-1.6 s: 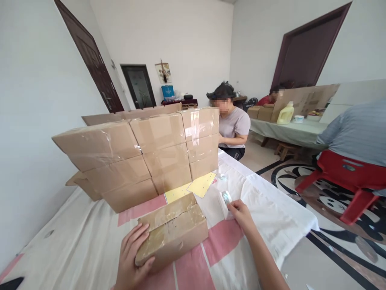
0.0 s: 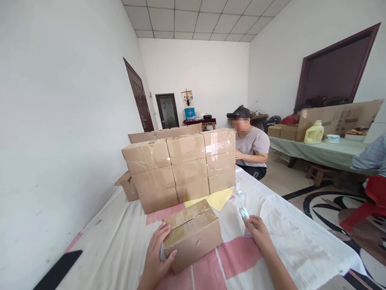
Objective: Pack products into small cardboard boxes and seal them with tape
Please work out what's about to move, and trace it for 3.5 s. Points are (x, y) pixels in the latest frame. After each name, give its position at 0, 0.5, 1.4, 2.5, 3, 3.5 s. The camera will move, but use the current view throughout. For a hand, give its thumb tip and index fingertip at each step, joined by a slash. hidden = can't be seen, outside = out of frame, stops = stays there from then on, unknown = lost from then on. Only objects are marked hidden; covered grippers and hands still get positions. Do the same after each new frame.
white tape dispenser: (244, 220) (244, 220) (243, 219) (243, 216) (242, 215) (239, 214)

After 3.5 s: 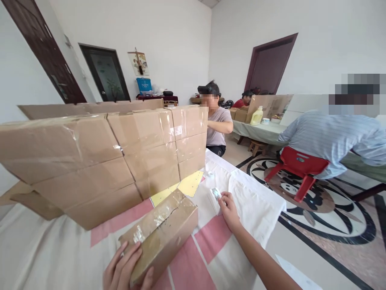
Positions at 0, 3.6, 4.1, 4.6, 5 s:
right hand: (219, 197)/(221, 207) (221, 199)/(219, 203) (225, 197)/(223, 202) (227, 197)/(221, 200) (223, 200)/(221, 203)

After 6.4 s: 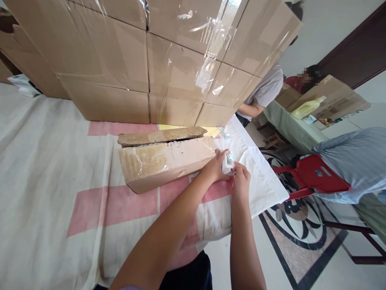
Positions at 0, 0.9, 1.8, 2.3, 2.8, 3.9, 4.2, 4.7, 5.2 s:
small taped cardboard box: (166, 159) (166, 159) (166, 159) (166, 159) (166, 159) (166, 159) (166, 159) (166, 159) (155, 163)
left hand: (231, 178)/(228, 151) (230, 177)/(227, 151) (228, 177)/(228, 151) (232, 176)/(229, 151) (230, 176)/(228, 152) (225, 171)/(231, 155) (220, 228)/(221, 216) (180, 264)/(180, 266) (139, 221)/(139, 220)
right hand: (235, 167)/(231, 170) (237, 168)/(232, 172) (232, 169)/(239, 178) (229, 173)/(235, 183) (229, 172)/(233, 181) (240, 179)/(236, 186) (225, 212)/(219, 219) (186, 270)/(176, 280) (182, 187)/(180, 155)

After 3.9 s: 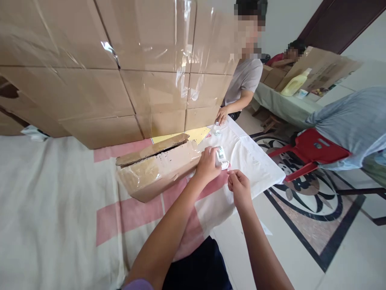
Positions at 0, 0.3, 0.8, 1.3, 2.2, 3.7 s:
small taped cardboard box: (157, 167) (157, 167) (157, 167) (150, 172) (150, 167) (152, 167)
left hand: (217, 166)/(219, 151) (215, 215)/(215, 205) (186, 249)/(187, 251) (141, 219)/(144, 220) (114, 160)/(100, 168) (111, 155)/(108, 145)
right hand: (230, 171)/(229, 177) (217, 201)/(214, 208) (192, 253)/(185, 262) (173, 188)/(166, 164) (178, 156)/(171, 140) (177, 156)/(171, 141)

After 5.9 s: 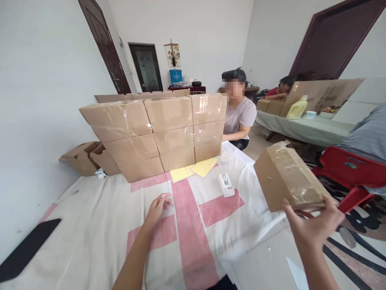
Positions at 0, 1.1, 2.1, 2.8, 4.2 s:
small cardboard box with notched flaps: (80, 159) (80, 159) (83, 154) (77, 158) (159, 190)
small green and white product carton: (101, 172) (101, 172) (100, 172) (99, 168) (161, 225)
left hand: (167, 194)/(172, 198) (176, 201)/(175, 205) (98, 162)/(69, 161) (94, 169)/(63, 168) (146, 213)/(133, 190)

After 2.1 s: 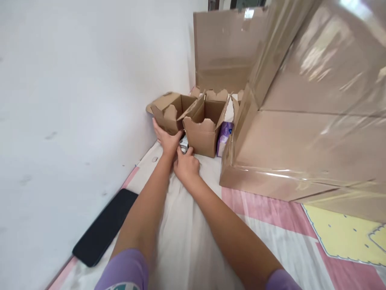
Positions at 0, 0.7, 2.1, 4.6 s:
left hand: (183, 129)/(154, 115) (176, 138)/(148, 125) unknown
right hand: (178, 159)/(178, 145) (179, 156)/(190, 142) unknown

